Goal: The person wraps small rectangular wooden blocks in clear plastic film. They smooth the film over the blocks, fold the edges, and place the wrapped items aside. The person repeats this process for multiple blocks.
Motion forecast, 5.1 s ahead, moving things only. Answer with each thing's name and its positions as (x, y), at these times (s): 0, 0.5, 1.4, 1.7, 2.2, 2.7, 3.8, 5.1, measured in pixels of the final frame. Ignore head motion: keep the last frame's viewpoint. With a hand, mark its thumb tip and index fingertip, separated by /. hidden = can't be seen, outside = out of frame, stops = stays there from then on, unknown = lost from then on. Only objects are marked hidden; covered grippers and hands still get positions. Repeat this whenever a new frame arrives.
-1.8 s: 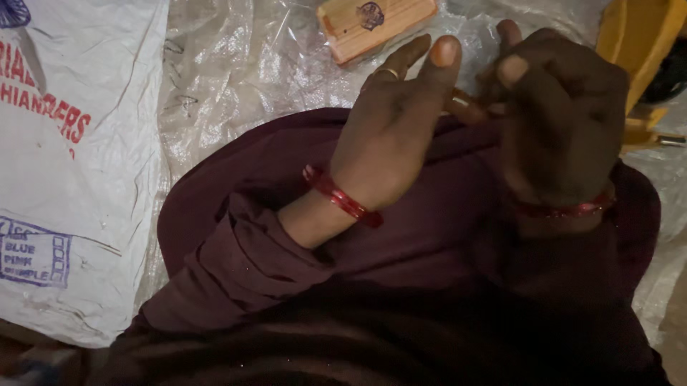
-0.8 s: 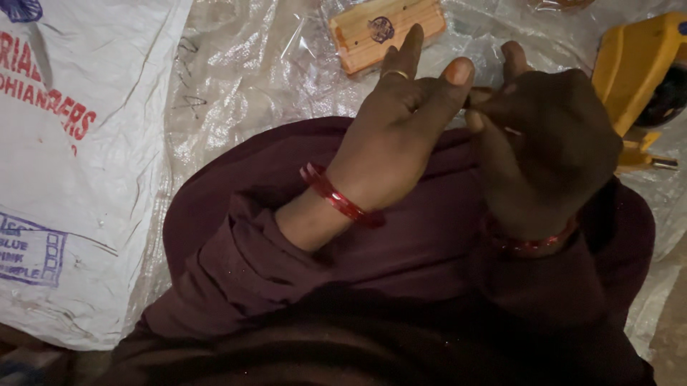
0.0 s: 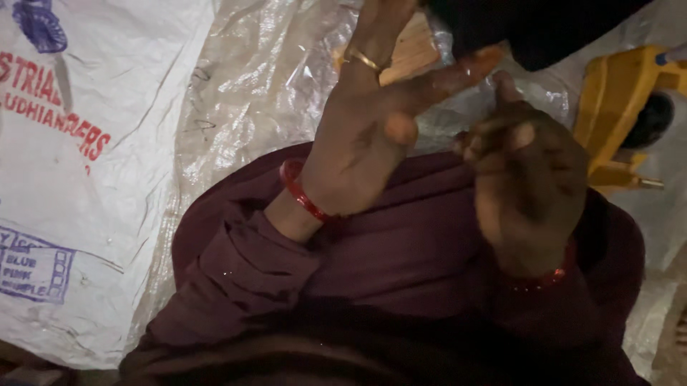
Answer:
left hand: (397, 122)/(467, 74) (445, 155)/(496, 98) (457, 166)/(497, 139) (473, 171)/(491, 161) (488, 168)/(500, 155) (400, 72)/(417, 65) (372, 58)/(350, 5) (425, 103)/(445, 86)
right hand: (531, 130)/(493, 137) (496, 150)/(487, 168) (487, 148)/(484, 165) (484, 148)/(475, 155) (481, 131)/(479, 140) (676, 87)/(654, 110) (496, 106)/(496, 91) (469, 70)/(469, 103)

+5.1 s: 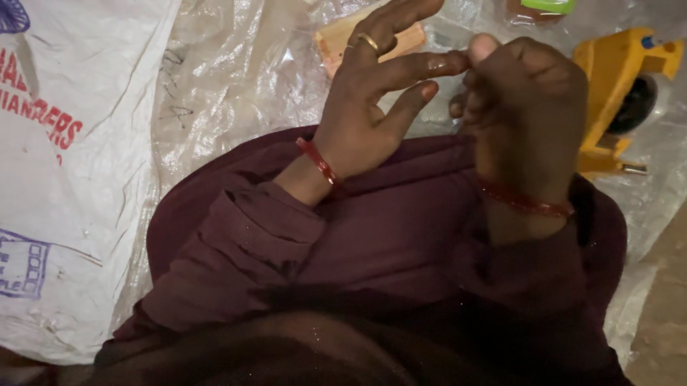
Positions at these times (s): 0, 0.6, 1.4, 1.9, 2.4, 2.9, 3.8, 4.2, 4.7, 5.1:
left hand: (431, 86)/(456, 68) (434, 90)/(449, 63) (444, 95)/(454, 57) (466, 113)/(477, 69) (474, 128)/(483, 101) (463, 111)/(470, 100) (463, 131)/(472, 119) (460, 132)/(470, 115) (466, 123)/(475, 113) (433, 84)/(468, 113)
right hand: (486, 49)/(483, 86) (486, 46)/(469, 79) (478, 59)/(472, 79) (474, 67)/(475, 73) (478, 70)/(476, 69) (470, 67)/(473, 56) (513, 58)/(488, 100) (491, 73)/(487, 103) (523, 66)/(502, 94) (511, 83)/(491, 94)

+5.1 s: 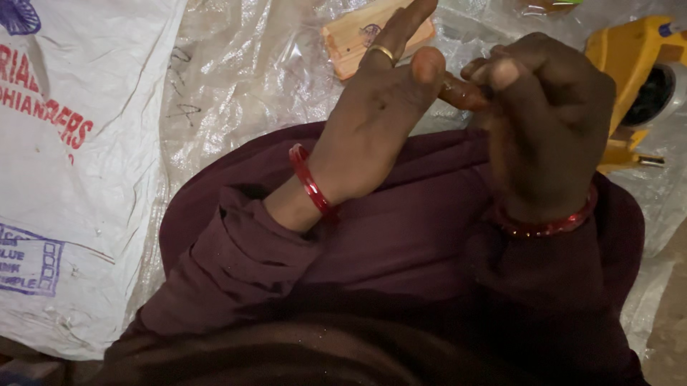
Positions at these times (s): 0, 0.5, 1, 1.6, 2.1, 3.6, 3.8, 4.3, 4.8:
left hand: (426, 79)/(467, 108) (405, 63)/(463, 74) (411, 66)/outside (391, 71)/(429, 10) (337, 51)/(458, 78) unknown
right hand: (510, 75)/(490, 87) (500, 80)/(483, 83) (497, 99)/(486, 90) (517, 95)/(509, 88) (474, 123)/(498, 104) (411, 86)/(412, 74) (416, 86)/(415, 74) stops

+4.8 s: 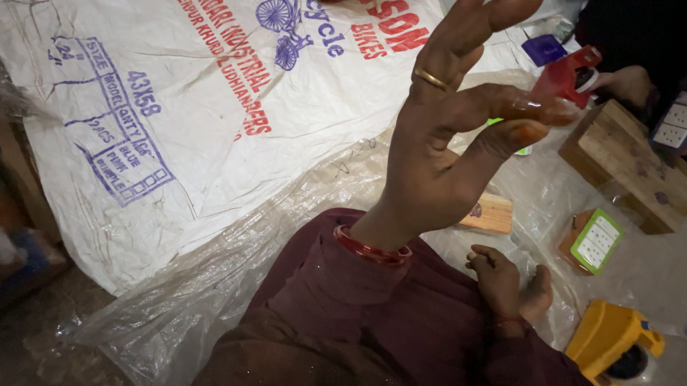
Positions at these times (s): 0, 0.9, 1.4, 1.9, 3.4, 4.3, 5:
left hand: (540, 141)/(547, 133) (547, 135)/(558, 123) (562, 206)/(569, 199) (565, 268)/(564, 271) (549, 260)/(542, 261) (534, 260)/(538, 261) (533, 263)/(536, 264)
right hand: (473, 255)/(473, 248) (475, 255)/(475, 247) (501, 250)/(496, 245) (620, 272)/(596, 266) (578, 257)/(577, 266) (573, 262)/(570, 268) (574, 263)/(565, 269)

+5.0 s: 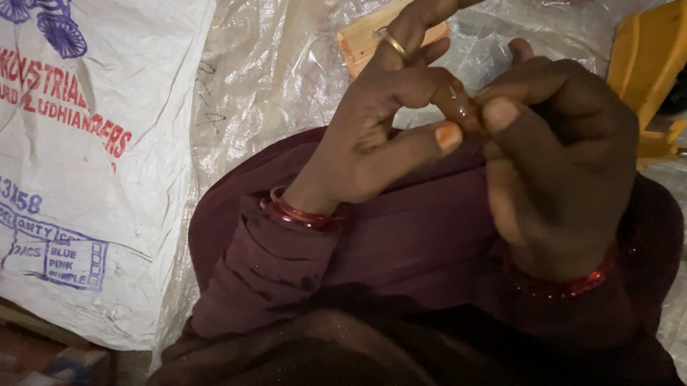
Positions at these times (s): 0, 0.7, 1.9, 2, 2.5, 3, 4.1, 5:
left hand: (451, 139)/(460, 132) (455, 139)/(462, 135) (455, 126)/(468, 120) (449, 112)/(460, 105) (378, 56)/(352, 16) (374, 27)/(359, 11) (378, 25)/(384, 38) (382, 27)/(391, 28)
right hand: (502, 111)/(496, 124) (494, 119)/(496, 123) (520, 97)/(503, 113) (530, 78)/(503, 93) (546, 49)/(521, 64) (598, 45)/(581, 49) (569, 37)/(558, 42) (562, 40)/(551, 47)

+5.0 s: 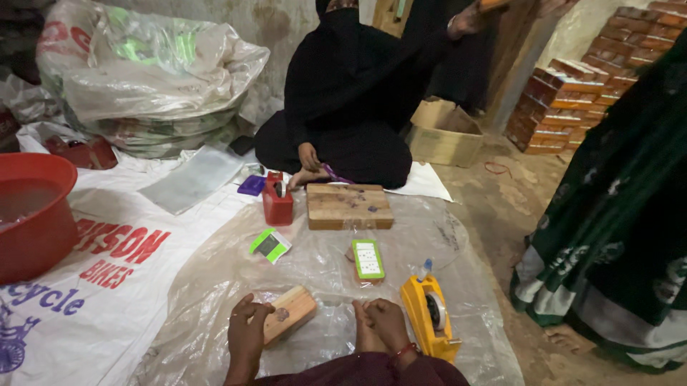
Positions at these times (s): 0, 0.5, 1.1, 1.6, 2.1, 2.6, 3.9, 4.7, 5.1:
small wooden block with a purple stamp: (286, 312) (286, 312) (286, 312) (286, 312) (279, 277) (245, 289) (278, 299) (279, 300) hidden
left hand: (268, 308)/(273, 309) (265, 308)/(271, 309) (268, 287)/(248, 277) (269, 280)/(273, 282) (257, 275)/(262, 280) (259, 264)/(273, 270) (279, 274)/(280, 271) (279, 278)/(289, 275) (279, 274)/(288, 270)
right hand: (367, 306)/(365, 310) (366, 305)/(365, 311) (367, 290)/(370, 288) (326, 283)/(327, 287) (277, 332)/(259, 301) (276, 310)/(282, 265) (321, 305)/(321, 286) stops

